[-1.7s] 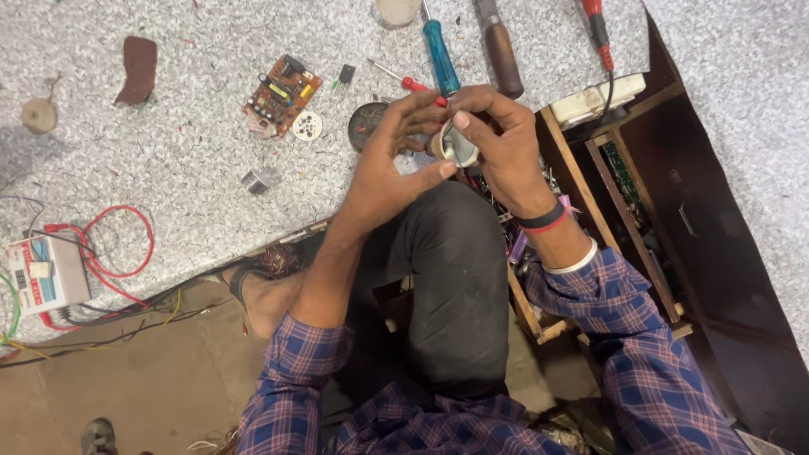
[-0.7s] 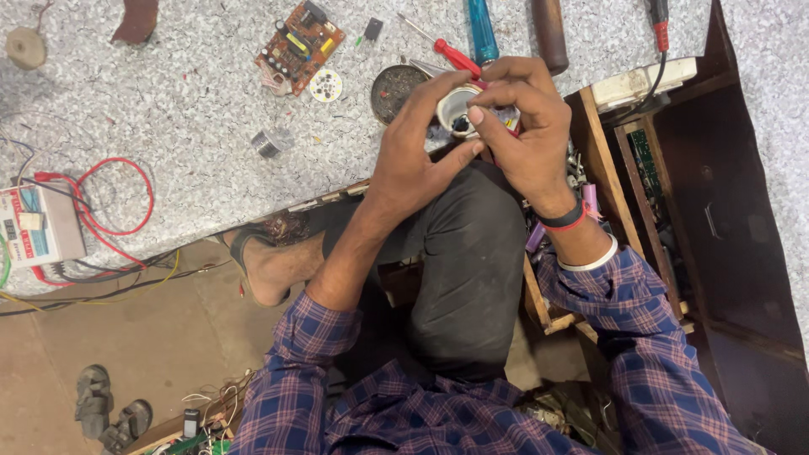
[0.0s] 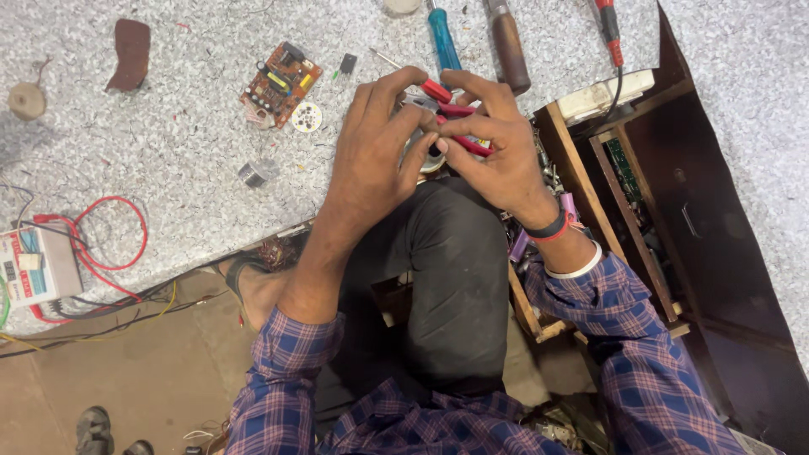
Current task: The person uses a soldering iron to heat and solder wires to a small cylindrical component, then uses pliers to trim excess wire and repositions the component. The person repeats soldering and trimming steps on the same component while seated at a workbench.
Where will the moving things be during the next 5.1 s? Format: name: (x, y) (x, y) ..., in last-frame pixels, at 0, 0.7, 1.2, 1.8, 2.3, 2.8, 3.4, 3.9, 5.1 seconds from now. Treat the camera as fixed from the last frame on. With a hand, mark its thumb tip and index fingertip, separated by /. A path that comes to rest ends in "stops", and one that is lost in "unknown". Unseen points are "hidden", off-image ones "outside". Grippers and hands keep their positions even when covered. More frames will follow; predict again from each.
cream bulb housing with wires: (426, 128) (425, 125) (450, 125) (462, 116) (462, 135) (452, 150) (446, 144) (456, 143) (446, 144)
left hand: (431, 140)/(428, 124) (445, 153)/(439, 134) (442, 148)/(436, 134) (451, 144)/(445, 125) (449, 138)/(442, 119) (437, 123)/(432, 114) (423, 118)/(421, 119) (423, 127)/(427, 127) (404, 161)/(362, 103)
right hand: (439, 146)/(436, 127) (440, 159)/(437, 138) (444, 154)/(443, 134) (449, 151)/(448, 131) (447, 145)/(443, 112) (474, 128)/(441, 76) (448, 130)/(442, 105) (449, 130)/(452, 115) (441, 128)/(436, 118)

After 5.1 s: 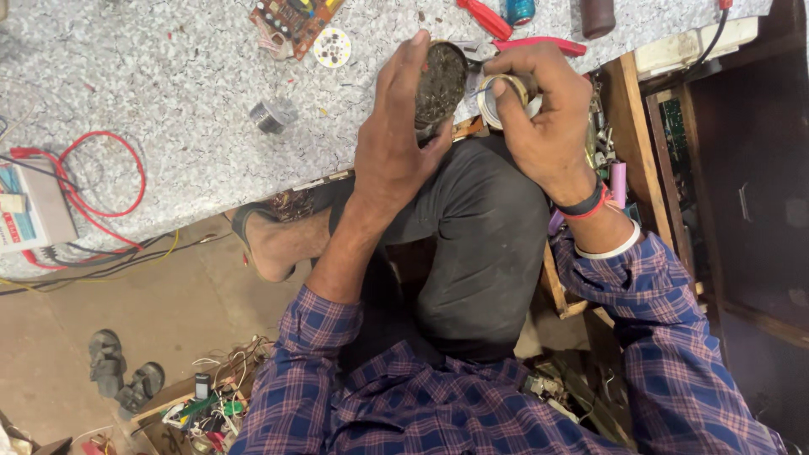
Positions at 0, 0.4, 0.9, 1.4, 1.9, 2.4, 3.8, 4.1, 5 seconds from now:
round tin of dark soldering flux: (437, 83) (434, 81) (430, 83) (451, 69) (449, 83) (443, 88) (444, 84) stops
left hand: (449, 117)/(415, 43) (451, 118)/(408, 53) (452, 119)/(394, 57) (454, 111)/(429, 53) (458, 121)/(432, 56) (462, 122)/(426, 59) (466, 120)/(426, 63) (463, 118)/(422, 63) (458, 117)/(427, 70)
right hand: (499, 81)/(497, 68) (486, 89)/(489, 68) (486, 88)/(494, 59) (504, 99)/(497, 53) (491, 102)/(488, 47) (491, 107)/(478, 57) (488, 115)/(473, 59) (477, 108)/(478, 54) (472, 108)/(488, 46)

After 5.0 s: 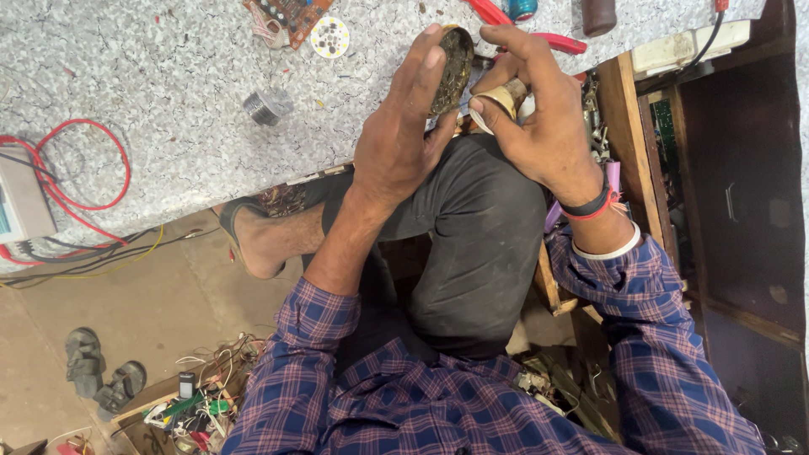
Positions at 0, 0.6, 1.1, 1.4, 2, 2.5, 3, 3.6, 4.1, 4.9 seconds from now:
cream bulb housing with wires: (498, 104) (507, 98) (484, 114) (471, 97) (481, 97) (481, 95) (486, 108) (494, 117) (526, 97) (513, 103)
left hand: (458, 111)/(432, 60) (473, 122)/(453, 45) (490, 149)/(481, 57) (474, 129)/(451, 40) (461, 139)/(452, 104) (451, 124)/(446, 110) (442, 113)/(439, 102) (447, 118)/(446, 107) (454, 122)/(429, 28) (457, 113)/(434, 44)
right hand: (474, 102)/(493, 37) (487, 83)/(527, 10) (496, 109)/(503, 23) (476, 127)/(488, 48) (459, 126)/(484, 67) (459, 125)/(501, 54) (466, 125)/(476, 98) (473, 129)/(472, 111) (503, 107)/(508, 84) (497, 118)/(495, 98)

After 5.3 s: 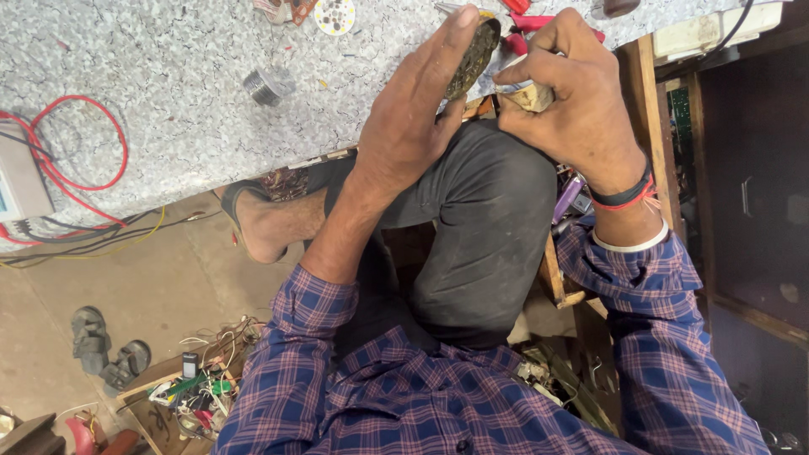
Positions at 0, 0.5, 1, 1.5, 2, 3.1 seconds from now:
left hand: (466, 100)/(460, 32) (465, 106)/(465, 34) (469, 104)/(467, 34) (466, 111)/(469, 39) (474, 108)/(481, 46) (474, 106)/(479, 47)

